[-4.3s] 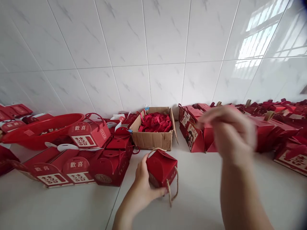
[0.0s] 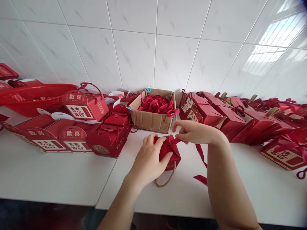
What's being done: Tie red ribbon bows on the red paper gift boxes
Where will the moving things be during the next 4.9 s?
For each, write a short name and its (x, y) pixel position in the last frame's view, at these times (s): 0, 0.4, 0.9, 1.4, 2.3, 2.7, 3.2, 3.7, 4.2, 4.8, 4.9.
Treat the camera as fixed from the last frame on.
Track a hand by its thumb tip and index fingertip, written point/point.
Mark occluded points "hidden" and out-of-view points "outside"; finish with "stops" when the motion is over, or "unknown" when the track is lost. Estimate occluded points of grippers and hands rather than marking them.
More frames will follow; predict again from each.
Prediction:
red satin ribbon: (200, 152) (197, 153) (182, 153) (182, 154) (192, 133) (196, 139) (181, 152) (179, 151) (174, 146) (162, 143) (160, 142)
left hand: (170, 152)/(169, 141) (167, 143)/(169, 140) (165, 140)/(168, 142) (161, 136)/(163, 139) (165, 149)/(166, 137) (163, 148)/(163, 137) (156, 142)/(154, 137) (155, 138)/(155, 139) (145, 133)/(144, 136) (97, 129)/(95, 130) (98, 129)/(95, 133)
right hand: (180, 137)/(174, 134) (176, 139)/(174, 136) (171, 132)/(168, 132) (170, 138)/(169, 142) (256, 90)/(249, 95) (256, 95)/(244, 108) (166, 138)/(171, 142) (162, 139)/(163, 143) (167, 133)/(166, 136) (184, 139)/(185, 139) (182, 146)/(182, 144)

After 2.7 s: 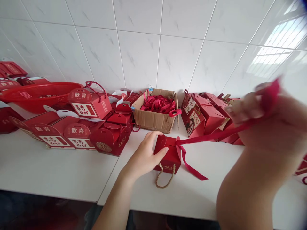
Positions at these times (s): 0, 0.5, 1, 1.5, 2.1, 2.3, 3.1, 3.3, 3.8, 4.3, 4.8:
small red gift box with tan rope handle: (169, 156) (168, 157) (168, 157) (167, 156) (167, 156) (167, 156) (167, 156) (167, 156) (168, 155) (170, 156) (175, 152)
red satin ribbon: (199, 139) (183, 152) (181, 151) (176, 146) (164, 142) (162, 141) (167, 143) (166, 141) (167, 142) (169, 141) (170, 139)
left hand: (165, 147)/(165, 136) (158, 141)/(156, 136) (157, 137)/(157, 138) (148, 131)/(147, 135) (102, 126)/(100, 128) (102, 126)/(99, 131) (153, 137)/(148, 147) (150, 133)/(148, 144) (151, 135)/(146, 138) (139, 129)/(143, 129) (129, 79)/(143, 81)
right hand: (262, 96)/(249, 109) (168, 138)/(173, 141) (164, 138)/(165, 142) (169, 132)/(168, 135) (187, 139)/(187, 139) (184, 146)/(184, 144) (189, 147)/(187, 145) (190, 147)/(182, 143) (189, 141)/(185, 143) (195, 128)/(194, 128) (202, 128)/(201, 128)

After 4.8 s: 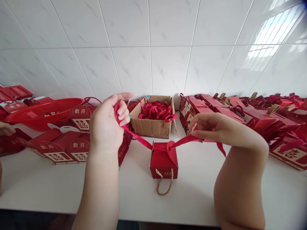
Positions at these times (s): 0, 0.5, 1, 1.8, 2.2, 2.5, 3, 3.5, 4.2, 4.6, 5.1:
small red gift box with tan rope handle: (164, 161) (157, 151) (154, 152) (150, 156) (151, 158) (151, 155) (151, 154) (153, 156) (156, 156) stops
red satin ribbon: (162, 148) (157, 142) (156, 145) (153, 144) (154, 144) (155, 144) (156, 144) (155, 146) (157, 146) stops
left hand: (119, 98)/(131, 98) (122, 103)/(115, 100) (132, 99)/(140, 95) (146, 100)/(135, 80) (146, 99)/(148, 92) (146, 101)/(146, 88) (151, 107)/(152, 87) (150, 108)/(152, 89) (158, 110)/(157, 82) (157, 110)/(155, 81) (160, 109)/(160, 85)
right hand: (193, 134)/(193, 133) (201, 129)/(199, 129) (201, 115)/(199, 112) (181, 100)/(184, 102) (178, 97)/(178, 103) (179, 99)/(181, 101) (183, 97)/(183, 102) (184, 99)/(184, 102) (177, 103)/(176, 107) (179, 102)/(179, 106) (181, 98)/(181, 102)

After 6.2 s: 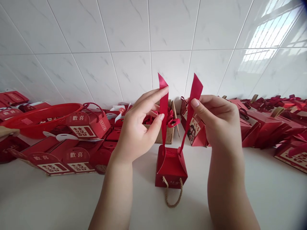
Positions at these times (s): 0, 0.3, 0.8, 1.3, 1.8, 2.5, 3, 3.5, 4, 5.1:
red satin ribbon: (172, 153) (170, 153) (170, 153) (173, 118) (174, 115) (174, 118) (172, 124) (169, 123) (170, 119) (172, 118)
left hand: (164, 117)/(174, 90) (164, 116)/(174, 92) (165, 116)/(176, 103) (173, 116)/(170, 111) (174, 114)/(168, 97) (173, 120)/(175, 118) (168, 122)/(173, 123) (169, 113)/(167, 117) (168, 108)/(169, 107) (170, 111)/(172, 108)
right hand: (193, 102)/(191, 104) (190, 102)/(190, 104) (190, 100)/(188, 105) (177, 110)/(174, 112) (177, 109)/(178, 123) (181, 106)/(173, 112) (180, 118)/(180, 127) (174, 122)/(172, 127) (173, 120)/(171, 125) (173, 117)/(170, 121)

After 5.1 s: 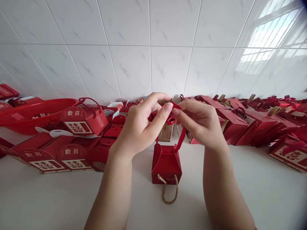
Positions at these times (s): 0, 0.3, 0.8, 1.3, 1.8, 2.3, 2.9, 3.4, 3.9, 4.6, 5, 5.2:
small red gift box with tan rope handle: (166, 165) (166, 165) (166, 165) (166, 165) (166, 165) (166, 165) (166, 165) (166, 165) (166, 165) (167, 170) stops
red satin ribbon: (173, 114) (168, 116) (167, 126) (168, 147) (165, 155) (167, 157) (182, 176) (183, 171) (177, 166) (173, 160) (170, 162) (171, 162)
left hand: (172, 105)/(173, 103) (161, 102)/(162, 101) (161, 117)/(151, 127) (140, 130)/(124, 145) (128, 160)/(131, 168) (129, 161)/(127, 172) (156, 123)/(150, 132) (181, 108)/(177, 91) (152, 138)/(158, 131) (170, 158)/(171, 163) (163, 154)/(164, 158) (164, 158)/(166, 162)
right hand: (174, 113)/(171, 117) (180, 111)/(179, 122) (193, 121)/(204, 131) (212, 151)/(215, 158) (222, 170)/(223, 176) (233, 168)/(230, 174) (242, 110)/(233, 114) (203, 91)/(198, 98) (209, 137)/(212, 136) (168, 184)/(167, 161) (168, 186)/(164, 158) (167, 184)/(165, 158)

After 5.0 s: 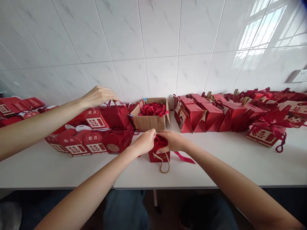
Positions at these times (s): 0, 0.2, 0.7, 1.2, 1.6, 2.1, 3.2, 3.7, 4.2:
left hand: (154, 136)/(156, 139) (155, 137)/(156, 140) (156, 137)/(156, 140) (158, 143)/(154, 143) (159, 143)/(152, 144) (158, 139)/(152, 144) (127, 103)/(140, 109) (123, 98)/(143, 102) (123, 100)/(144, 101)
right hand: (157, 154)/(156, 139) (157, 153)/(157, 139) (156, 153)/(156, 138) (166, 147)/(172, 152) (169, 144)/(175, 151) (170, 146)/(174, 154) (190, 119)/(175, 109) (171, 101)/(169, 100) (169, 100)/(166, 100)

